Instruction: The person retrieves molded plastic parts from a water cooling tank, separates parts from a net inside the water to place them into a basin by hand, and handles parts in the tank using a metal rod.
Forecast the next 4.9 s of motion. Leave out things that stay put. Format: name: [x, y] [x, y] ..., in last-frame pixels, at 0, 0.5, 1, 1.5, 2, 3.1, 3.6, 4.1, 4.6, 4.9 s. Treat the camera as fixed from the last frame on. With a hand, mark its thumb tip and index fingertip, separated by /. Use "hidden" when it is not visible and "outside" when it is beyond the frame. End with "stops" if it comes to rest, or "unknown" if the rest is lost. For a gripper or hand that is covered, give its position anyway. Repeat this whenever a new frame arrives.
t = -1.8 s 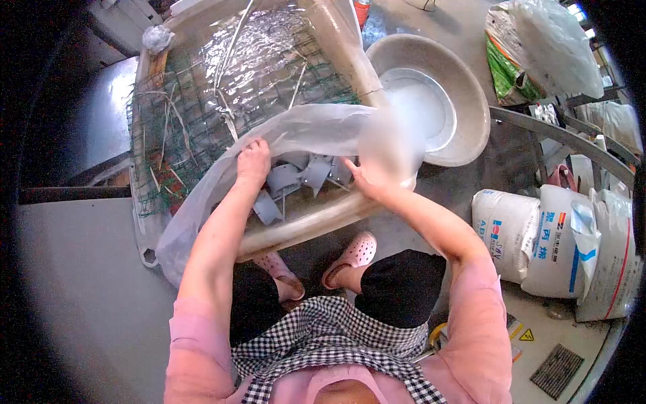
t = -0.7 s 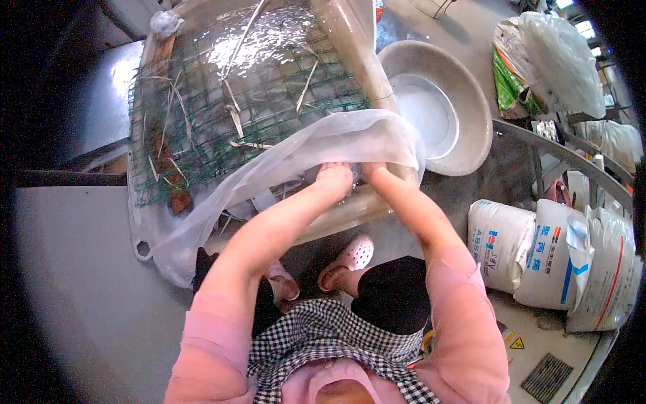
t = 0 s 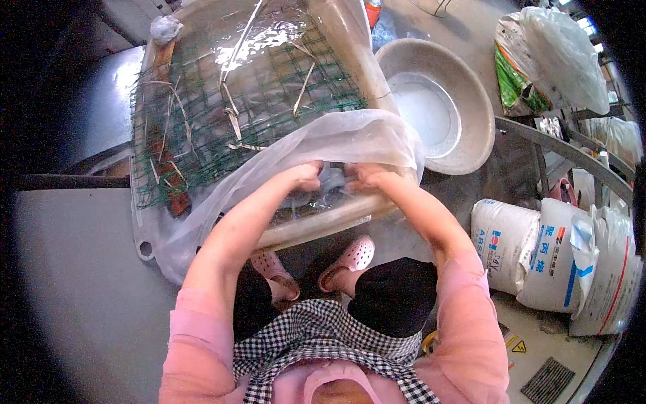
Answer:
bunch of gray plastic parts: [333, 180] [318, 176] [314, 175] [310, 181] [319, 169] [445, 74] [439, 99] stops
bunch of gray plastic parts: hidden hidden hidden hidden hidden hidden hidden [321, 173] [311, 181] [308, 183]
left hand: [315, 186]/[318, 173] [313, 194]/[304, 159] [328, 197]/[308, 180] [296, 192]/[292, 169] [316, 191]/[303, 162] [343, 148]/[339, 142] [342, 136]/[335, 128] [323, 168]/[322, 158] [298, 201]/[307, 190] [296, 202]/[303, 192]
right hand: [348, 183]/[349, 172] [341, 168]/[343, 161] [349, 161]/[349, 146] [340, 186]/[328, 169] [333, 165]/[319, 145] [450, 96]/[450, 91] [407, 134]/[398, 131] [344, 152]/[341, 136] [334, 145]/[332, 131] [329, 144]/[328, 132]

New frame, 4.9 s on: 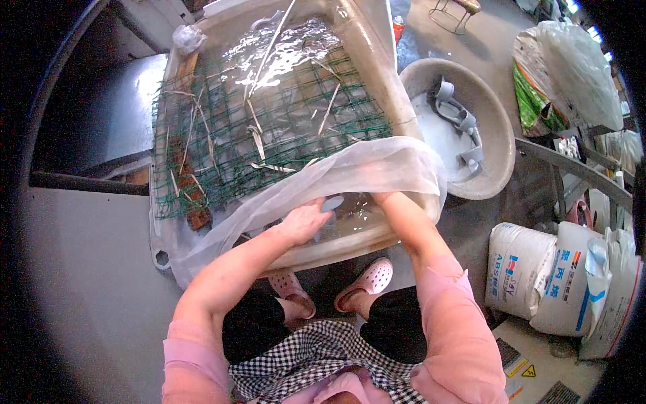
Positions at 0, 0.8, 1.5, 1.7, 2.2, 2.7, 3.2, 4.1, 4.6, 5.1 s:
white mesh net: [315, 181] [315, 181] [315, 181] [315, 181] [315, 181] [288, 179] [302, 200] [289, 192] stops
bunch of gray plastic parts: [331, 206] [326, 209] [317, 196] [324, 191] [328, 183] [332, 182] [372, 150] [479, 100] [446, 112] [446, 112]
left hand: [319, 225]/[326, 215] [317, 221]/[320, 215] [291, 217]/[293, 206] [292, 218]/[298, 209] [307, 229]/[321, 220] [287, 209]/[271, 189] [286, 218]/[273, 199] [359, 194]/[362, 175] [353, 180]/[348, 164] [321, 219]/[320, 201]
right hand: [353, 167]/[352, 154] [342, 172]/[341, 160] [360, 203]/[361, 187] [356, 209]/[350, 184] [343, 210]/[332, 182] [355, 197]/[364, 178] [418, 180]/[410, 171] [508, 114]/[497, 110] [383, 197]/[373, 184] [365, 153]/[369, 141]

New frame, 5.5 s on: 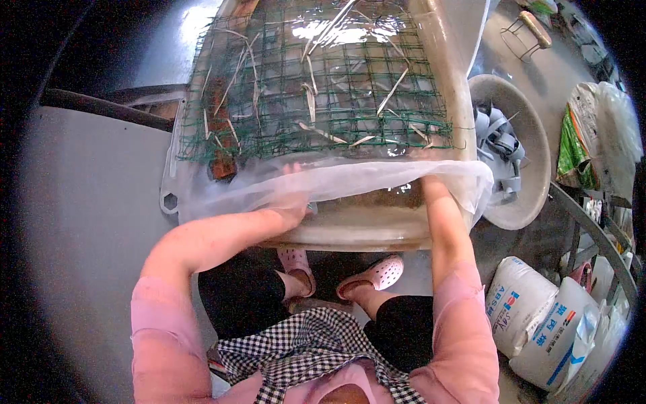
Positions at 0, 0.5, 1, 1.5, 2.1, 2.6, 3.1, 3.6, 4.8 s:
bunch of gray plastic parts: hidden hidden [362, 204] [341, 193] [366, 204] [448, 160] [513, 147] [514, 159] hidden
bunch of gray plastic parts: hidden hidden hidden hidden [312, 206] [333, 194] [335, 194] [339, 200] [342, 206]
left hand: [306, 206]/[305, 171] [311, 185]/[310, 177] [304, 196]/[303, 174] [315, 194]/[319, 174] [339, 187]/[323, 177] [344, 185]/[332, 161] [343, 197]/[339, 170] [354, 204]/[349, 197] [333, 212]/[328, 183]
right hand: [414, 149]/[421, 136] [412, 179]/[412, 159] [392, 222]/[390, 208] [366, 192]/[365, 179] [399, 210]/[391, 199] [465, 178]/[469, 172] [526, 166]/[522, 158] [381, 194]/[387, 185] [354, 202]/[353, 183]

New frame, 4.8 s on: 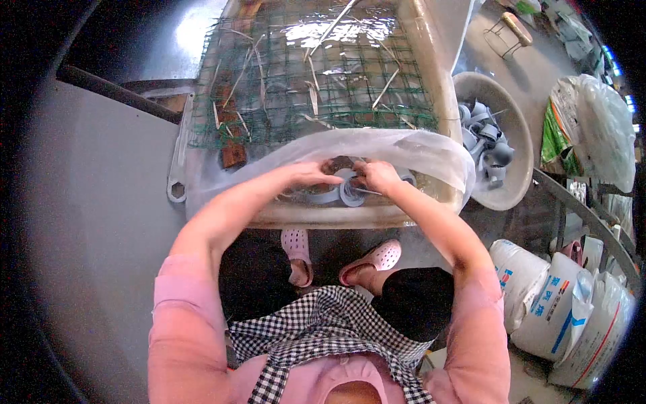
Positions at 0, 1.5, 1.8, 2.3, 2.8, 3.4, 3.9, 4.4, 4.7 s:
bunch of gray plastic parts: [345, 188] [469, 144] [507, 131] [507, 131] hidden hidden hidden hidden hidden
bunch of gray plastic parts: hidden hidden hidden hidden hidden [360, 179] [368, 178] [385, 188] [404, 183]
left hand: [341, 188]/[333, 166] [436, 113]/[443, 116] [517, 105]/[501, 92] [322, 206]/[317, 193] [323, 159]/[318, 142] [350, 179]/[349, 162] [376, 183]/[368, 179] [385, 176]/[372, 183] [408, 176]/[402, 187]
right hand: [356, 184]/[354, 168] [504, 149]/[499, 142] [553, 138]/[537, 138] [401, 178]/[400, 175] [388, 147]/[392, 147] [368, 162]/[364, 156] [388, 179]/[379, 156] [398, 184]/[401, 157] [417, 185]/[421, 163]

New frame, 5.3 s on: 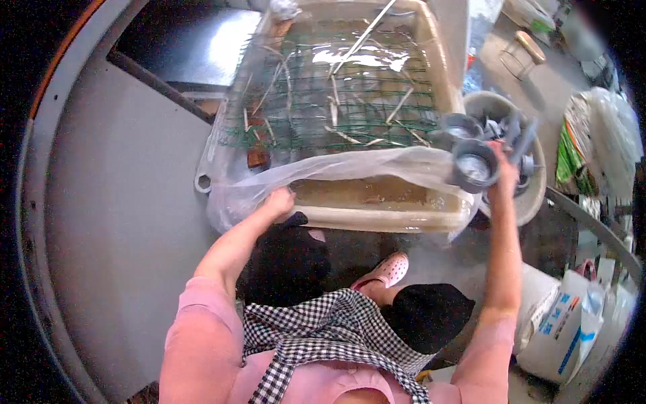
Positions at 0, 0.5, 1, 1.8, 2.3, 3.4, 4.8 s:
bunch of gray plastic parts: [482, 151] [483, 131] hidden hidden hidden hidden hidden
bunch of gray plastic parts: hidden hidden [304, 189] [305, 193] [321, 196] [379, 181] [394, 153]
left hand: [299, 196]/[289, 199] [285, 190]/[269, 174] [301, 190]/[295, 182] [289, 179]/[290, 182] [309, 177]/[308, 171] [326, 180]/[325, 176] [385, 141]/[383, 137]
right hand: [496, 144]/[495, 141] [429, 146]/[425, 134] [298, 179]/[311, 173] [331, 187]/[329, 178] [332, 207]/[326, 193] [384, 198]/[382, 187] [393, 147]/[392, 147]

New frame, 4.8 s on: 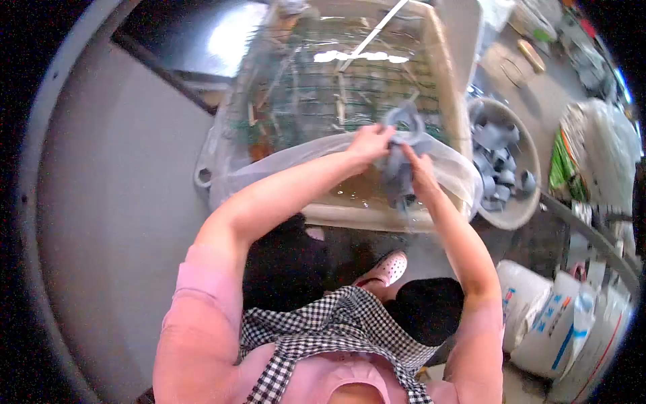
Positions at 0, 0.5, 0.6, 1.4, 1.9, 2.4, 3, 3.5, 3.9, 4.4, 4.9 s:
bunch of gray plastic parts: [402, 151] [434, 128] [438, 127] [479, 136] hidden hidden hidden hidden hidden hidden hidden
gray plastic part: hidden hidden hidden hidden hidden hidden [313, 180] [337, 187] [344, 186] [339, 190] [341, 179]
left hand: [395, 139]/[392, 135] [284, 194]/[278, 192] [274, 175]/[267, 170] [254, 163]/[249, 147] [260, 163]/[257, 152] [278, 166]/[273, 158] [313, 187]/[314, 170] [333, 189]/[333, 178] [346, 190]/[345, 180] [300, 179]/[297, 171] [291, 176]/[285, 163]
right hand: [403, 145]/[399, 145] [481, 128]/[462, 122] [487, 132]/[460, 125] [422, 151]/[416, 144] [313, 174]/[319, 161] [307, 157]/[314, 149] [334, 166]/[336, 160] [351, 180]/[350, 167] [355, 183]/[354, 174] [340, 179]/[339, 175] [366, 179]/[368, 167]

